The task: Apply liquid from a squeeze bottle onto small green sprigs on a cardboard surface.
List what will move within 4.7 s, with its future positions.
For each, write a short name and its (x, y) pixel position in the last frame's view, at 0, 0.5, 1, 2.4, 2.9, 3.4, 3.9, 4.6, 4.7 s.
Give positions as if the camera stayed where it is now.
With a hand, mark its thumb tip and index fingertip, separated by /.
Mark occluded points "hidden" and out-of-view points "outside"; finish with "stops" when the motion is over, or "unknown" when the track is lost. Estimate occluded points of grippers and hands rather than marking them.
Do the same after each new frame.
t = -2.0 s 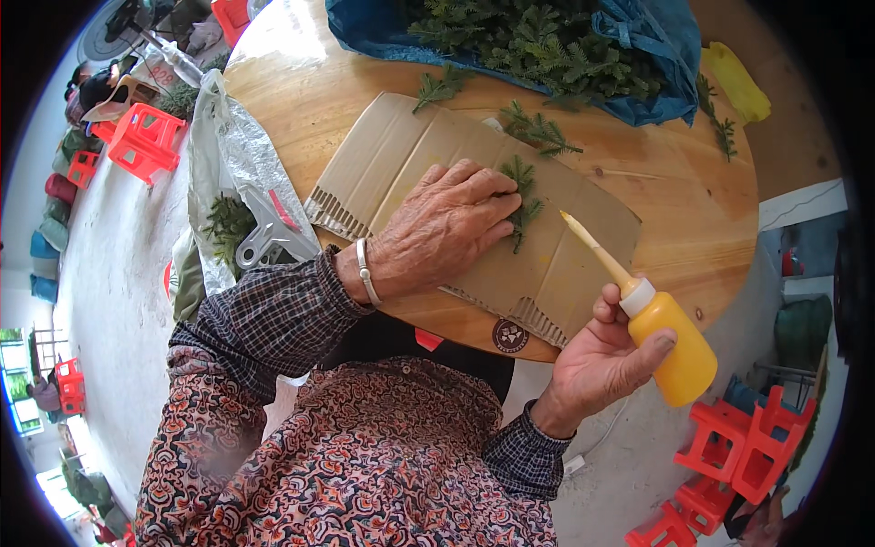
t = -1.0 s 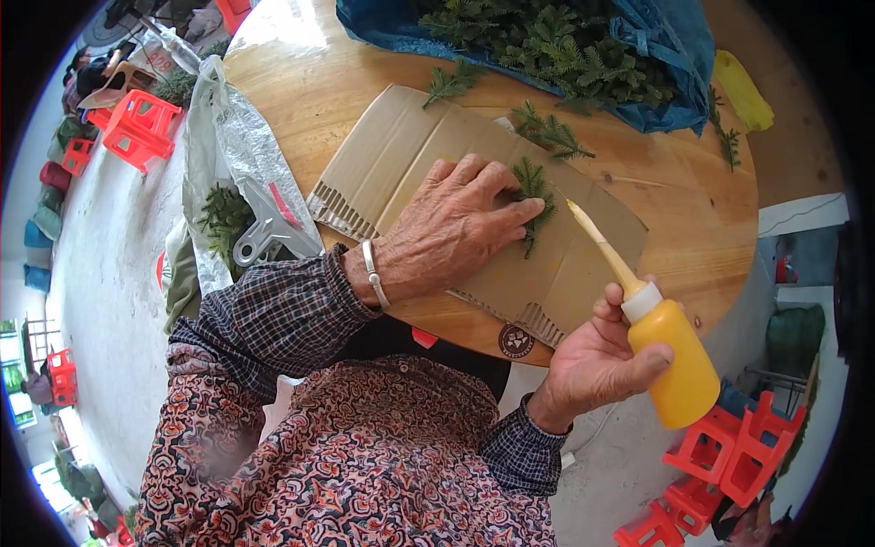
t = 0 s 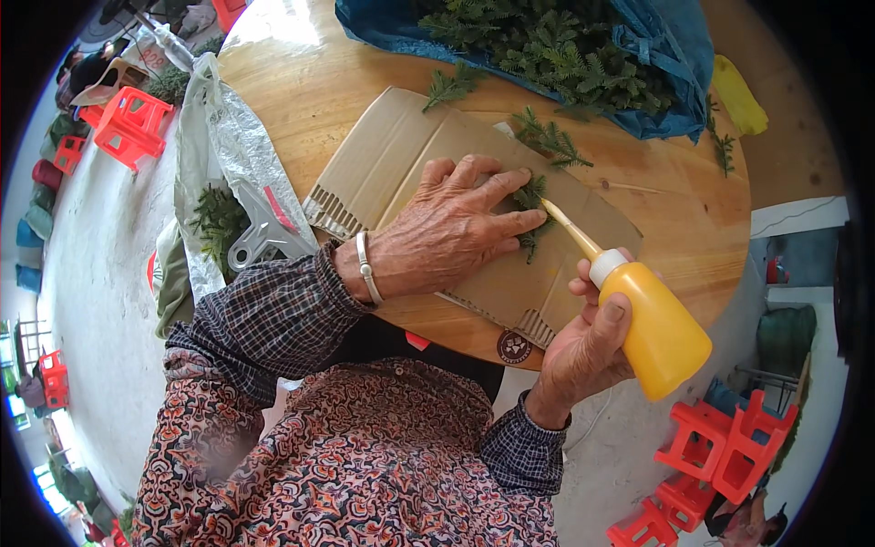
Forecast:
yellow squeeze bottle: (649, 323) (645, 328) (643, 332) (642, 364) (646, 371) (641, 418) (625, 386) (637, 387) (637, 388)
right hand: (617, 291)/(652, 273) (615, 297)/(649, 274) (617, 301)/(647, 280) (618, 335)/(654, 312) (627, 341)/(659, 316) (621, 408)/(660, 350) (598, 366)/(644, 332) (611, 364)/(652, 332) (613, 365)/(654, 335)

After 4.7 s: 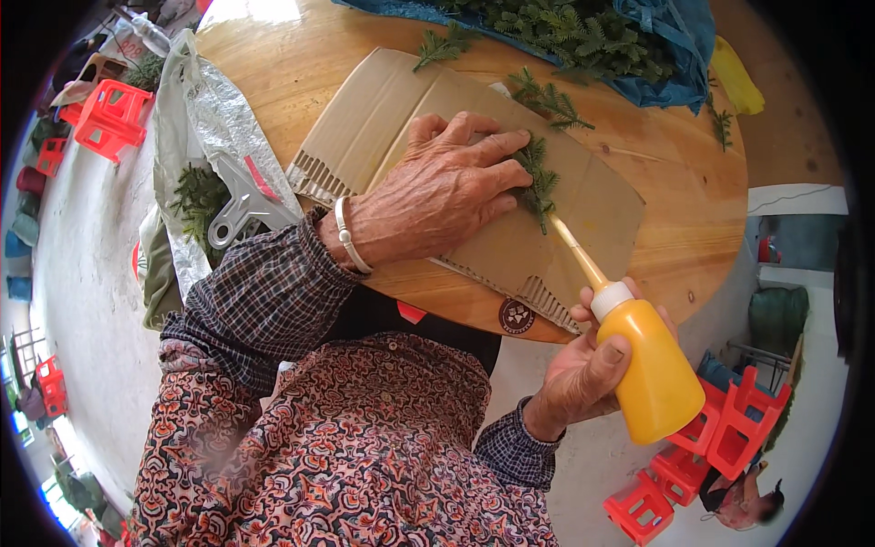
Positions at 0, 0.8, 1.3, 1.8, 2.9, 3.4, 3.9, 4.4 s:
yellow squeeze bottle: (645, 364) (648, 381) (643, 386) (644, 394) (668, 344) (666, 339) (666, 348) (665, 350)
small green fir sprig: (537, 182) (541, 183) (540, 185) (540, 184) (229, 115) hidden hidden hidden
small green fir sprig: (443, 45) (443, 45) (443, 45) (443, 45) (443, 45) (443, 45) (443, 45) (475, 156)
left hand: (508, 203)/(515, 184) (510, 203)/(516, 185) (508, 202)/(516, 182) (512, 200)/(516, 184) (217, 126)/(217, 113) (205, 145)/(198, 144) (438, 51)/(401, 55) (478, 223)/(440, 230)
right hand: (622, 339)/(661, 308) (632, 359)/(662, 326) (625, 366)/(659, 334) (631, 376)/(661, 341) (671, 328)/(661, 295) (663, 327)/(665, 299) (670, 334)/(666, 300) (665, 337)/(667, 307)

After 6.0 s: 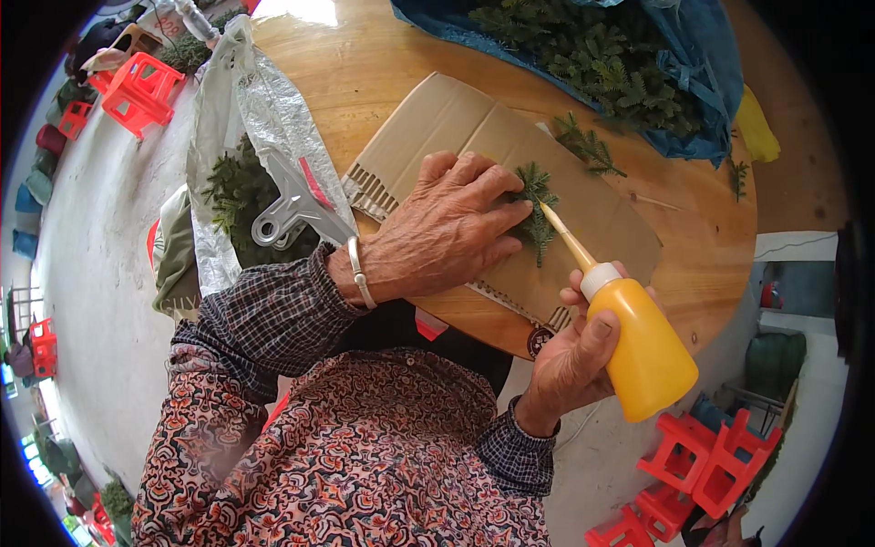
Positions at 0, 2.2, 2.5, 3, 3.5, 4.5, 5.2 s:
yellow squeeze bottle: (637, 342) (638, 361) (636, 369) (635, 383) (638, 389) (632, 407) (665, 392)
left hand: (510, 249)/(524, 212) (512, 243)/(524, 210) (514, 244)/(524, 211) (513, 243)/(524, 209) (512, 243)/(523, 209) (510, 240)/(520, 210) (511, 220)/(512, 207)
right hand: (610, 307)/(649, 288) (607, 324)/(651, 306) (608, 334)/(649, 312) (611, 353)/(647, 326) (622, 367)/(649, 338) (623, 393)/(649, 361) (669, 384)/(663, 339)

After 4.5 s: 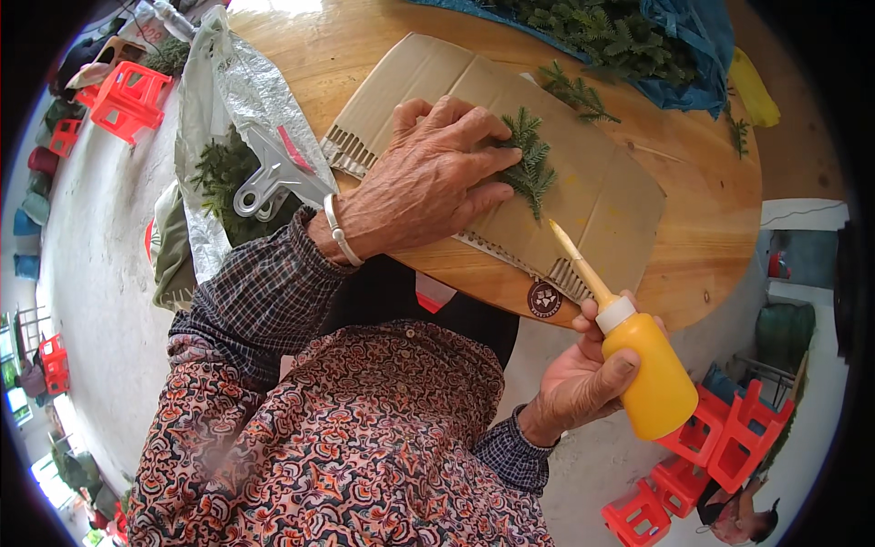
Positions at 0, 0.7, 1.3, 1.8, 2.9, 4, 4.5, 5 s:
yellow squeeze bottle: (645, 369) (680, 353) (692, 299) (695, 317) (710, 301) (683, 248) (688, 260) (689, 257)
small green fir sprig: (576, 93) (576, 93) (576, 93) (590, 114) (527, 149) stops
left hand: (502, 192)/(511, 161) (501, 171)/(501, 158) (213, 153)/(204, 141) (567, 114)/(574, 99) (505, 244)/(516, 165) (514, 244)/(512, 167) unknown
right hand: (635, 353)/(661, 319) (683, 344)/(673, 296) (690, 289)/(678, 255) (699, 304)/(687, 275) (725, 304)/(709, 257) (686, 238)/(671, 215) (696, 254)/(677, 228) (696, 250)/(677, 226)

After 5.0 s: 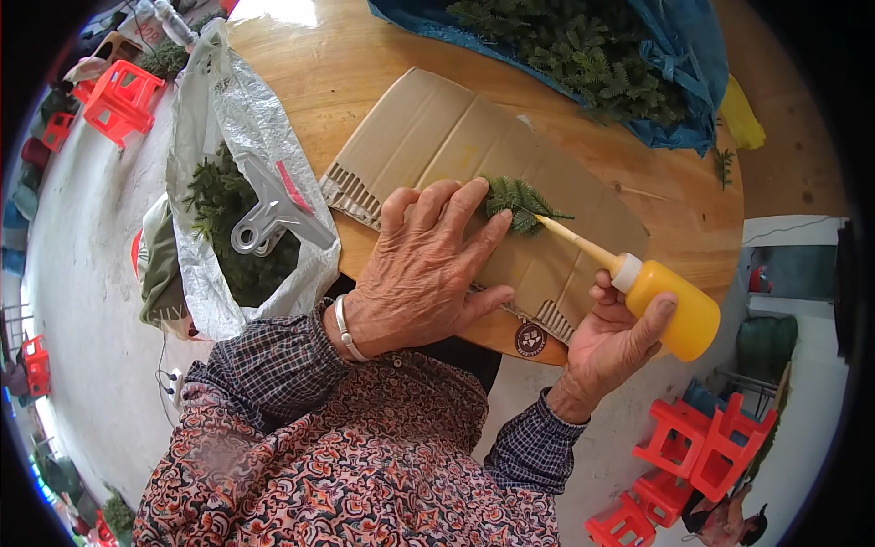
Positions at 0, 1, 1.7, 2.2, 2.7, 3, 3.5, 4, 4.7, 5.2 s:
yellow squeeze bottle: (666, 306) (675, 318) (687, 316) (687, 298) (690, 298) (691, 301) (693, 306) (694, 314) stops
small green fir sprig: (521, 202) (519, 204) (524, 205) (533, 204) (533, 204) (533, 202) (541, 207) (540, 210) (541, 210) (535, 206)
left hand: (495, 293)/(500, 220) (498, 294)/(504, 220) (498, 294)/(504, 223) (522, 287)/(539, 222) (526, 284)/(542, 221) (525, 277)/(541, 219) (528, 262)/(537, 226) (527, 253)/(540, 232) stops
right hand: (674, 301)/(656, 274) (685, 309)/(670, 288) (700, 316)/(680, 289) (702, 293)/(681, 273) (701, 289)/(680, 272) (700, 293)/(682, 276) (703, 298)/(685, 278) (702, 306)/(684, 287) (697, 297)/(682, 284) (700, 305)/(684, 287)

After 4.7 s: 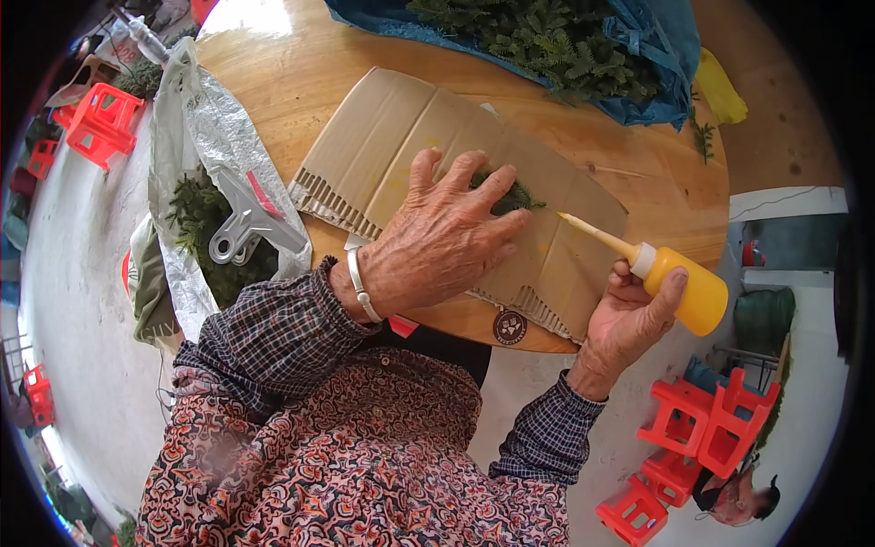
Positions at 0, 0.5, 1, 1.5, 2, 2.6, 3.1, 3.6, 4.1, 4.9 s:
yellow squeeze bottle: (680, 287) (682, 293) (674, 290) (671, 293) (672, 299) (675, 298) (649, 266) (645, 266) (653, 272) (665, 281)
small green fir sprig: hidden hidden hidden hidden (460, 34) (490, 194) stops
left hand: (502, 239)/(505, 222) (497, 237)/(507, 217) (200, 210)/(200, 186) (413, 16)/(419, 12) (411, 58)/(409, 56) (439, 205)/(464, 163) (453, 212)/(458, 182) stops
right hand: (683, 273)/(667, 260) (686, 281)/(669, 264) (683, 282)/(664, 259) (676, 281)/(658, 265) (679, 289)/(661, 270) (682, 290)/(666, 258) (646, 256)/(634, 223) (627, 254)/(632, 224) (637, 257)/(642, 232) (664, 267)/(651, 241)

